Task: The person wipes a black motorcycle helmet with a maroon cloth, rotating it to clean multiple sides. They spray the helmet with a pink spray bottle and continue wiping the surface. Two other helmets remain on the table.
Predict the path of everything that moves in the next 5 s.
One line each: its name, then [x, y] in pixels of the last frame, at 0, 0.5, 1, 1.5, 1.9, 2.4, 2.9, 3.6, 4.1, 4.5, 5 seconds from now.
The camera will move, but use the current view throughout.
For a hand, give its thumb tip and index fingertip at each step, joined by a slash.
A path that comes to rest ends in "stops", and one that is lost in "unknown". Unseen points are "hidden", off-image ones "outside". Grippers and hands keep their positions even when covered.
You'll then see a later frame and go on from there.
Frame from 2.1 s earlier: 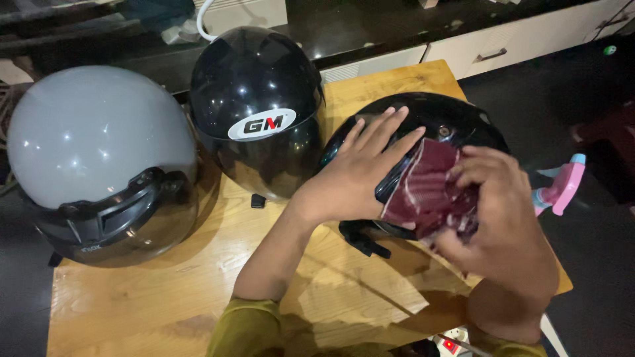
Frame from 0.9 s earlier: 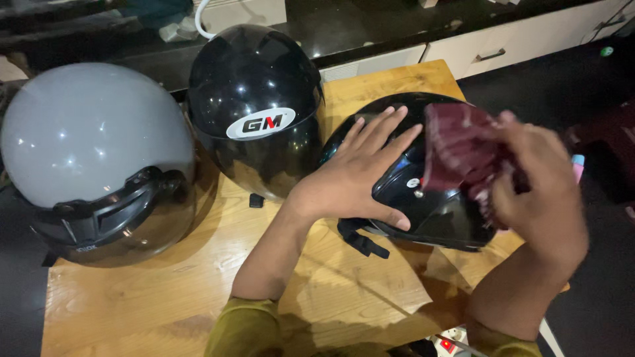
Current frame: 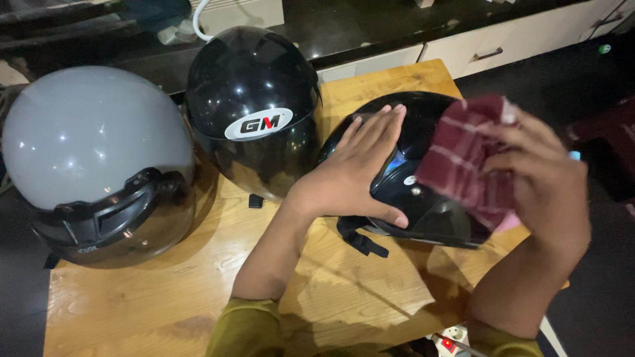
maroon cloth with white stripes: [466, 161] [456, 174] [454, 157] [468, 144] [459, 144] [478, 137] [484, 126] [443, 161] [452, 146] [442, 152] [456, 136]
left hand: [404, 228]/[397, 108] [413, 229]/[408, 114] [410, 228]/[405, 116] [410, 228]/[406, 114] [409, 228]/[402, 113] [411, 231]/[405, 117] [403, 227]/[398, 113] [409, 229]/[403, 114] [409, 233]/[396, 106] [410, 232]/[397, 107] [407, 231]/[393, 102]
right hand: [498, 156]/[480, 163] [491, 183]/[477, 183] [452, 201]/[481, 180] [460, 176]/[482, 124] [452, 171]/[472, 133] [469, 167]/[497, 112] [477, 133]/[498, 99] [447, 193]/[462, 144] [441, 177]/[466, 127] [440, 181]/[457, 137] [447, 155]/[473, 111]

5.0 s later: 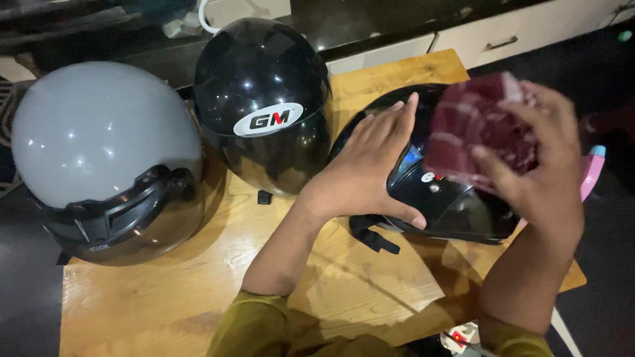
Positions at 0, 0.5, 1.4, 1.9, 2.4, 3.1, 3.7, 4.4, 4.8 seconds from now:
maroon cloth with white stripes: [478, 131] [481, 128] [458, 147] [447, 153] [458, 146] [465, 127] [481, 133] [455, 160] [461, 149]
right hand: [468, 151]/[497, 105] [475, 146]/[506, 101] [455, 175]/[476, 131] [441, 189]/[462, 141] [452, 175]/[471, 126] [463, 156]/[489, 105] [479, 153]/[504, 111] [453, 193]/[482, 162] [465, 180]/[492, 147]

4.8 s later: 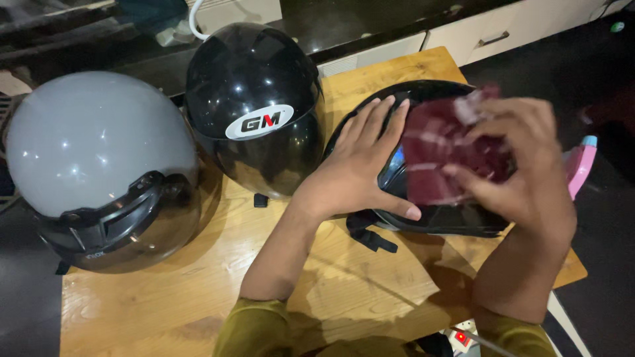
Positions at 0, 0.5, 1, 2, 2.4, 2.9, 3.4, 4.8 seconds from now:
black helmet with iridescent visor: [419, 159] [423, 156] [425, 162] [427, 160] [426, 157] [425, 159] [420, 160] [431, 162]
maroon cloth with white stripes: [451, 147] [461, 136] [478, 128] [485, 119] [486, 113] [477, 114] [444, 146] [458, 97]
left hand: [417, 220]/[402, 104] [405, 215]/[393, 97] [413, 222]/[406, 100] [411, 221]/[400, 97] [408, 219]/[396, 97] [407, 224]/[394, 100] [410, 225]/[394, 100] [403, 221]/[384, 94]
right hand: [457, 177]/[482, 143] [460, 160]/[492, 126] [466, 149]/[495, 113] [464, 145]/[506, 108] [466, 127]/[510, 91] [478, 136]/[496, 100] [452, 179]/[457, 143] [460, 106]/[468, 72]

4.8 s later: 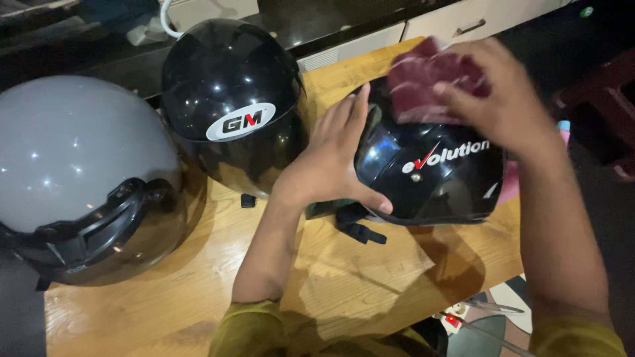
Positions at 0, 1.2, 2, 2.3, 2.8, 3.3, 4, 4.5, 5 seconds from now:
black helmet with iridescent visor: [412, 152] [422, 161] [421, 152] [408, 163] [420, 176] [423, 143] [396, 157] [407, 166] [405, 159]
maroon cloth with white stripes: [435, 84] [436, 144] [330, 183] [314, 194] [320, 188] [337, 162] [344, 205] [399, 127] [384, 109]
left hand: [388, 211]/[361, 85] [441, 202]/[446, 63] [328, 166]/[321, 145] [300, 174]/[323, 160] [320, 167]/[330, 151] [365, 175]/[323, 111] [371, 222]/[330, 182] [412, 148]/[395, 86] [403, 118]/[395, 66]
right hand: [437, 94]/[443, 59] [463, 208]/[547, 91] [416, 177]/[444, 101] [419, 165]/[437, 93] [452, 197]/[475, 109] [494, 182]/[521, 103] [477, 155]/[471, 118] [421, 232]/[462, 187] [410, 234]/[431, 223]

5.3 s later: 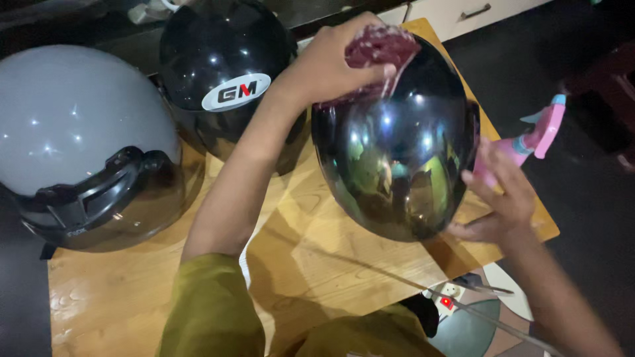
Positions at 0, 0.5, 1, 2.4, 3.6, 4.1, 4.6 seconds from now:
black helmet with iridescent visor: [395, 136] [394, 135] [387, 134] [405, 153] stops
maroon cloth with white stripes: [377, 61] [327, 76] [333, 178] [315, 168] [293, 170] [285, 181] [309, 184]
pink spray bottle: [511, 151] [511, 151] [511, 151] [457, 200] [496, 290] [508, 259] [502, 236]
left hand: [390, 76]/[384, 37] [303, 72]/[288, 40] [342, 206]/[353, 165] [346, 189]/[312, 136] [313, 171]/[280, 139] [309, 185]/[270, 151] [330, 197]/[308, 153]
right hand: [437, 214]/[460, 174] [427, 213]/[451, 165] [416, 222]/[440, 162] [455, 173]/[444, 161] [446, 258]/[429, 257] [469, 226]/[464, 222] [490, 213]/[483, 202]

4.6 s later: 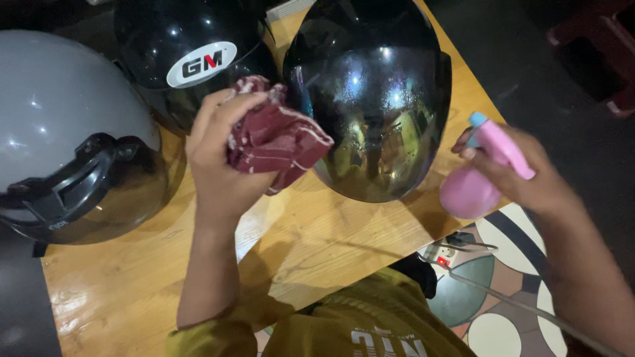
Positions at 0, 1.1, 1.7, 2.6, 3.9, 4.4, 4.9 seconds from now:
black helmet with iridescent visor: [368, 96] [368, 96] [368, 96] [351, 81] [345, 78] [350, 77] [346, 73]
maroon cloth with white stripes: [273, 136] [329, 132] [374, 153] [336, 103] [351, 99] [316, 70] [293, 61]
pink spray bottle: [479, 177] [476, 141] [474, 120] stops
left hand: [298, 149]/[265, 101] [359, 165]/[314, 105] [378, 177]/[388, 117] [348, 131]/[342, 45] [360, 138]/[366, 132] [344, 126]/[326, 68] [320, 90]/[301, 47]
right hand: [469, 157]/[462, 148] [484, 116]/[490, 98] [413, 206]/[469, 144] [376, 198]/[404, 123] [373, 184]/[404, 110] [369, 183]/[398, 107] [370, 181]/[401, 105]

